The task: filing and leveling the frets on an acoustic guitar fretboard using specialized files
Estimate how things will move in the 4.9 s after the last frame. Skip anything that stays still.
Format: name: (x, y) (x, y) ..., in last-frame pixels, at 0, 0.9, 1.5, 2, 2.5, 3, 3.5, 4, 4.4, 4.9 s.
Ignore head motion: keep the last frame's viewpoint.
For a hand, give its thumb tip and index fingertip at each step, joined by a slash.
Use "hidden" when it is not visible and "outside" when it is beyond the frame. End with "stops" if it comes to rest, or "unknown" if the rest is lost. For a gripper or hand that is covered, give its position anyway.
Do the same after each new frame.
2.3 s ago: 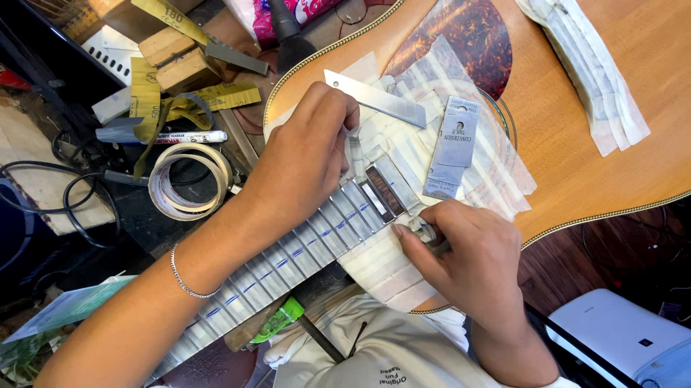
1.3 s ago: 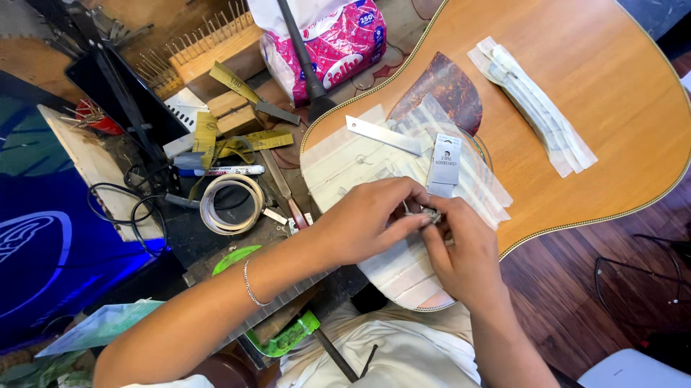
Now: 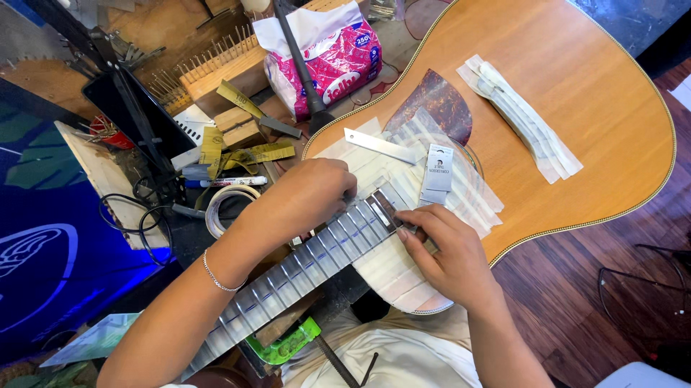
left hand: (341, 204)/(344, 199) (345, 185)/(351, 183) (346, 188)/(349, 183) (352, 175)/(353, 175) (326, 135)/(344, 116) (292, 161)/(280, 167) (286, 170)/(281, 181) (295, 177)/(281, 174) (292, 160)/(291, 158) (347, 205)/(356, 203)

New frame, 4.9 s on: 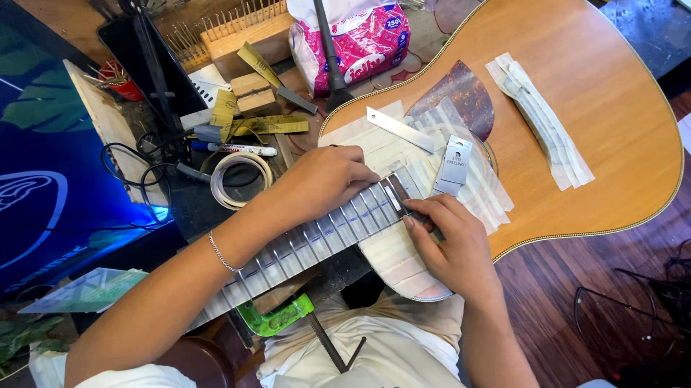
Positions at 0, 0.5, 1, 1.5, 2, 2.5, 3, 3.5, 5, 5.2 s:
left hand: (362, 184)/(370, 184) (367, 176)/(365, 173) (371, 177)/(367, 177) (374, 181)/(369, 178) (369, 181)/(368, 179) (371, 170)/(367, 168) (373, 177)/(367, 175) (374, 178)/(363, 179) (372, 179)/(362, 181) (373, 171)/(364, 176)

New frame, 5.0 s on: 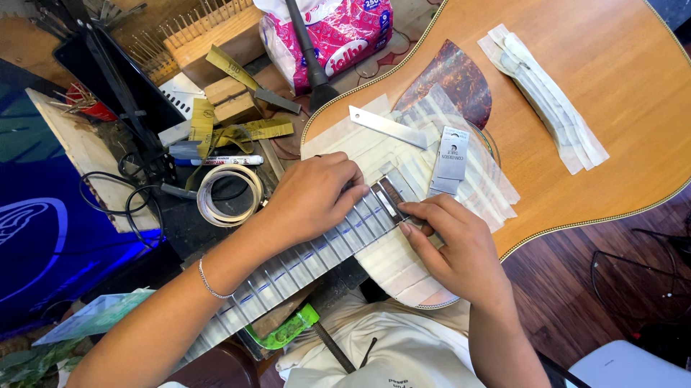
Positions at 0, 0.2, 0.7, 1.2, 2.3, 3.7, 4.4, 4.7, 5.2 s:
masking tape strip with blue mark: (377, 212) (377, 212) (377, 212) (377, 212) (399, 230) (372, 182) hidden hidden hidden
left hand: (361, 187)/(352, 189) (362, 179)/(353, 184) (359, 173)/(351, 177) (364, 189)/(356, 191) (393, 228)/(386, 229) (378, 174)/(373, 175) stops
right hand: (404, 226)/(400, 207) (403, 226)/(401, 208) (404, 225)/(399, 208) (403, 226)/(401, 208) (407, 240)/(406, 237) (414, 220)/(424, 223) (419, 219)/(416, 218) (418, 215)/(418, 214) (416, 223)/(420, 218)

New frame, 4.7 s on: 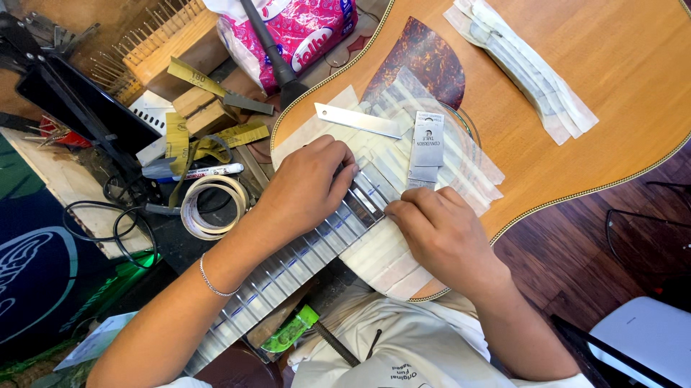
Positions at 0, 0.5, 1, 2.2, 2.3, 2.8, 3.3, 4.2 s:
left hand: (350, 168)/(347, 168) (351, 171)/(346, 169) (352, 169)/(346, 170) (226, 190)/(235, 176) (228, 189)/(240, 196) (217, 175)/(225, 205) (293, 198)/(314, 173) (309, 187)/(329, 182)
right hand: (394, 208)/(393, 207) (392, 217)/(397, 212) (394, 220)/(394, 205) (386, 219)/(380, 204) stops

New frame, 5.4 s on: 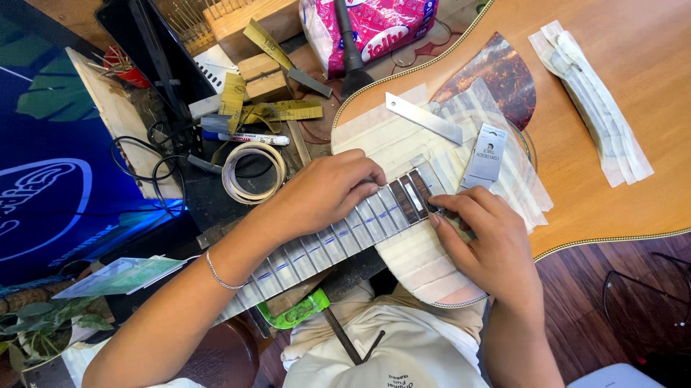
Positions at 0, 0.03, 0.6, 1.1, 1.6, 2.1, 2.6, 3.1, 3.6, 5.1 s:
masking tape strip with blue mark: (392, 208) (392, 208) (392, 208) (392, 208) (392, 208) hidden hidden hidden hidden (399, 225)
left hand: (377, 186)/(376, 182) (378, 186)/(376, 182) (378, 175)/(371, 175) (388, 193)/(379, 193) (373, 187)/(362, 177) (394, 240)/(387, 219) (394, 236)/(389, 216) (394, 237)/(388, 216) (395, 237)/(389, 216) (400, 219)/(395, 221)
right hand: (434, 218)/(431, 200) (434, 217)/(432, 200) (433, 217)/(430, 201) (434, 216)/(430, 199) (434, 216)/(431, 199) (419, 245)/(429, 264) (426, 228)/(439, 273) (420, 232)/(425, 271) (442, 196)/(431, 242) (434, 215)/(438, 226)

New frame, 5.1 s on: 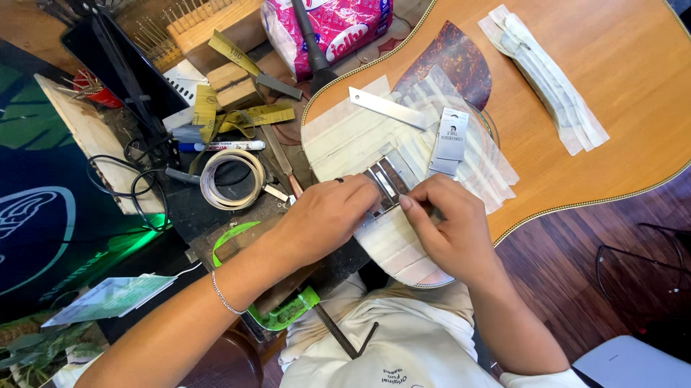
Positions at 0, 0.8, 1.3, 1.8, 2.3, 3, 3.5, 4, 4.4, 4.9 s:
crumpled wad of masking tape: hidden hidden hidden hidden hidden hidden hidden (403, 213) (414, 217) (428, 222)
masking tape strip with blue mark: (370, 213) (364, 211) (332, 178) (317, 162) (343, 188) hidden hidden (381, 205) hidden hidden
left hand: (371, 208)/(366, 210) (359, 205)/(360, 209) (330, 172)/(331, 179) (314, 158)/(314, 165) (357, 193)/(340, 182) (352, 170)/(346, 184) (340, 162)/(345, 157) (387, 210)/(386, 188) (389, 220)/(389, 188) (367, 207)/(365, 203)
right hand: (401, 200)/(407, 209) (392, 205)/(399, 212) (391, 204)/(396, 211) (393, 204)/(395, 211) (392, 204)/(394, 211) (391, 202)/(395, 209) (391, 203)/(394, 209) (383, 220)/(383, 200) (381, 228)/(375, 218) (402, 217)/(407, 217)

